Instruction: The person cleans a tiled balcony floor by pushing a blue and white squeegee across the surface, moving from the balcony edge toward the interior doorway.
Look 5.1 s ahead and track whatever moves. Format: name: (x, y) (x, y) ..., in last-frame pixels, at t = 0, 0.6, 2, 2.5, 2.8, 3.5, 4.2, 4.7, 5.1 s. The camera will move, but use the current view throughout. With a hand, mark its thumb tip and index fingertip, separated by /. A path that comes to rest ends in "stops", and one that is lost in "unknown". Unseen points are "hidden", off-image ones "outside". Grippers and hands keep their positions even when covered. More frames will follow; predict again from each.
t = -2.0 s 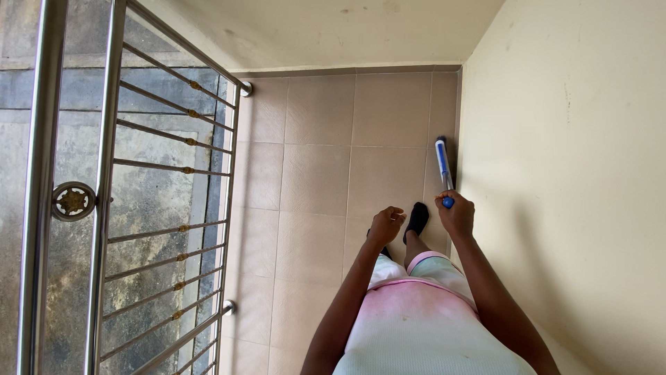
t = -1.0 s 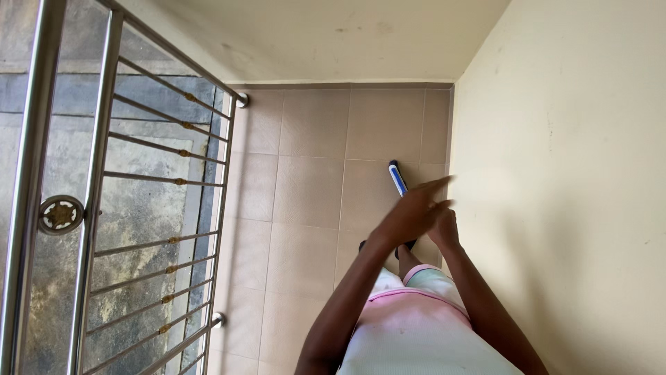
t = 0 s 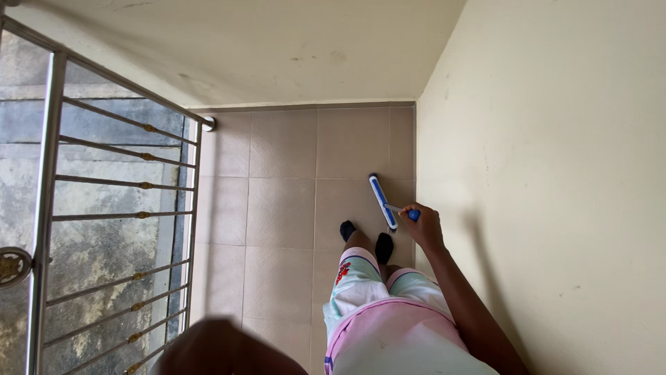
blue and white long-handled broom: (383, 203) (390, 170) (317, 153) (333, 137) (370, 116) (325, 106) (356, 68) (283, 87) (271, 67)
left hand: (295, 247)/(314, 219) (363, 202)/(365, 198) (346, 171)/(351, 168) (293, 122)/(309, 96) (278, 115)/(283, 104) (338, 136)/(336, 140) (351, 112)/(350, 118) (325, 98)/(324, 106) (291, 105)/(291, 115)
right hand: (401, 213)/(403, 212) (384, 185)/(391, 191) (355, 168)/(358, 169) (374, 152)/(376, 153) (390, 125)/(394, 130) (351, 115)/(356, 114) (358, 69)/(368, 75) (314, 78)/(322, 81) (284, 86)/(293, 83)

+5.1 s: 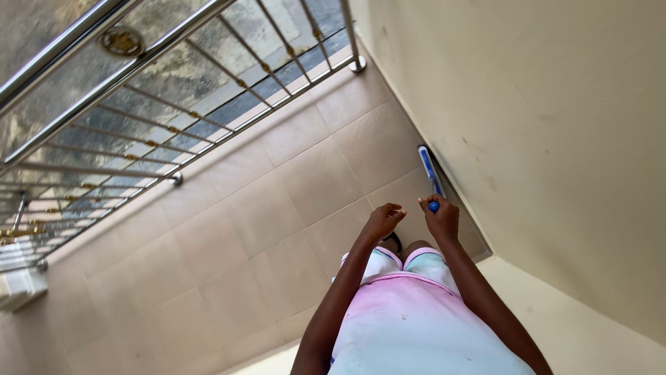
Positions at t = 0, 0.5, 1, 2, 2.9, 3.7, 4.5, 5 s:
blue and white long-handled broom: (431, 173) (351, 186) (352, 202) (381, 295) (350, 244) (309, 255) (285, 335) (250, 300)
left hand: (404, 211)/(398, 208) (365, 207)/(361, 205) (370, 214)/(366, 216) (397, 269)/(395, 268) (394, 265)/(391, 267) (359, 280)/(360, 281) (308, 319)/(309, 319) (306, 324)/(310, 323)
right hand: (419, 198)/(427, 202) (365, 194)/(373, 194) (368, 188)/(374, 184) (407, 264)/(403, 264) (375, 231)/(374, 230) (331, 252)/(330, 252) (307, 317)/(304, 316) (271, 313)/(271, 310)

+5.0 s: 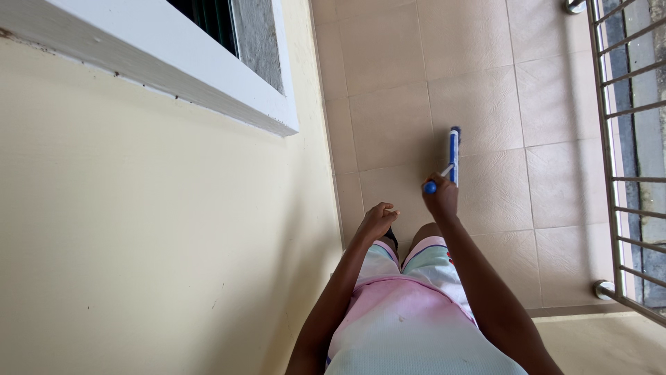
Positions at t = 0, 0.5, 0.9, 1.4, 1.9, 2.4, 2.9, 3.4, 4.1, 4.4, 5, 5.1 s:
blue and white long-handled broom: (454, 160) (377, 135) (457, 101) (449, 85) (412, 61) (429, 41) (405, 24) (397, 17) outside outside outside outside
left hand: (399, 211)/(391, 205) (407, 194)/(403, 192) (434, 155)/(423, 153) (438, 134)/(426, 135) (417, 93)/(407, 95) (417, 79)/(408, 82) (409, 66)/(400, 70) (396, 57)/(388, 62) (392, 43)/(385, 50) (398, 25)/(390, 33) outside outside
right hand: (428, 178)/(430, 179) (391, 164)/(391, 160) (469, 119)/(470, 118) (475, 101)/(479, 97) (440, 76)/(439, 73) (467, 47)/(468, 46) (446, 40)/(447, 35) (433, 26)/(434, 25) (399, 0)/outside outside outside outside

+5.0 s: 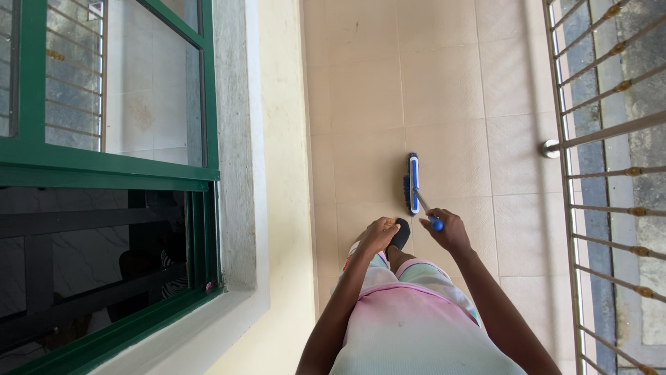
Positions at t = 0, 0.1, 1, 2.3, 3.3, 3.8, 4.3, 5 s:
blue and white long-handled broom: (414, 186) (413, 184) (346, 149) (332, 117) (318, 84) (386, 55) (371, 48) (399, 9)
left hand: (397, 225)/(391, 221) (399, 224)/(393, 220) (363, 178)/(359, 177) (351, 149)/(348, 149) (344, 133)/(341, 135) (361, 96)/(356, 100) (370, 78)/(364, 84) (384, 53)/(377, 60)
right hand: (422, 219)/(430, 212) (418, 221)/(426, 212) (359, 182)/(361, 177) (349, 145)/(349, 141) (341, 102)/(344, 100) (390, 69)/(391, 69) (384, 54)/(384, 54) (413, 22)/(414, 22)

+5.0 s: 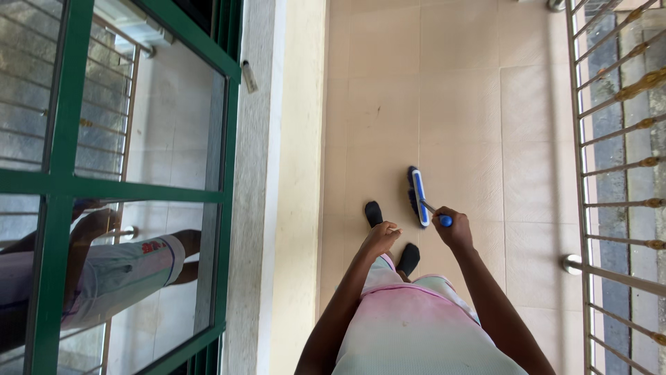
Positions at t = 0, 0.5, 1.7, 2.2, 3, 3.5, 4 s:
blue and white long-handled broom: (419, 199) (382, 152) (360, 98) (389, 87) (366, 77) (403, 52) (368, 34)
left hand: (401, 230)/(393, 226) (390, 185)/(384, 181) (372, 146)/(368, 149) (386, 124)/(380, 128) (390, 111)/(383, 117) (388, 74)/(380, 79) (375, 66)/(368, 73)
right hand: (433, 218)/(434, 216) (392, 182)/(393, 179) (377, 122)/(378, 120) (414, 96)/(413, 95) (386, 81)/(386, 81) (419, 58)/(421, 58) (392, 45)/(392, 44)

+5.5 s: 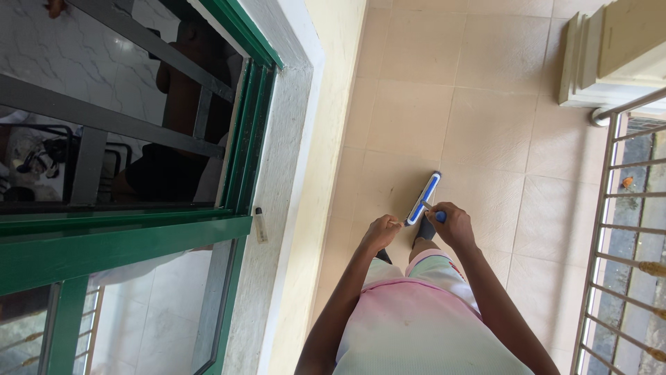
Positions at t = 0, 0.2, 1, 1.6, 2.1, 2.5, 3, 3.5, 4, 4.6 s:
blue and white long-handled broom: (423, 200) (417, 187) (454, 156) (482, 150) (429, 124) (407, 115) (468, 110) (419, 89) (417, 81) (418, 59)
left hand: (401, 225)/(394, 221) (406, 214)/(398, 212) (440, 201)/(430, 198) (448, 170)/(437, 167) (423, 153)/(415, 151) (419, 149)/(412, 148) (431, 145)/(421, 146) (419, 136)/(410, 137) (408, 119)/(401, 120) (406, 113)/(401, 114)
right hand: (427, 213)/(431, 210) (427, 202)/(429, 198) (474, 176)/(474, 174) (480, 165)/(485, 159) (437, 141)/(434, 138) (429, 134)/(425, 132) (486, 124)/(482, 122) (443, 118)/(438, 115) (448, 103)/(442, 100) (447, 88)/(444, 84)

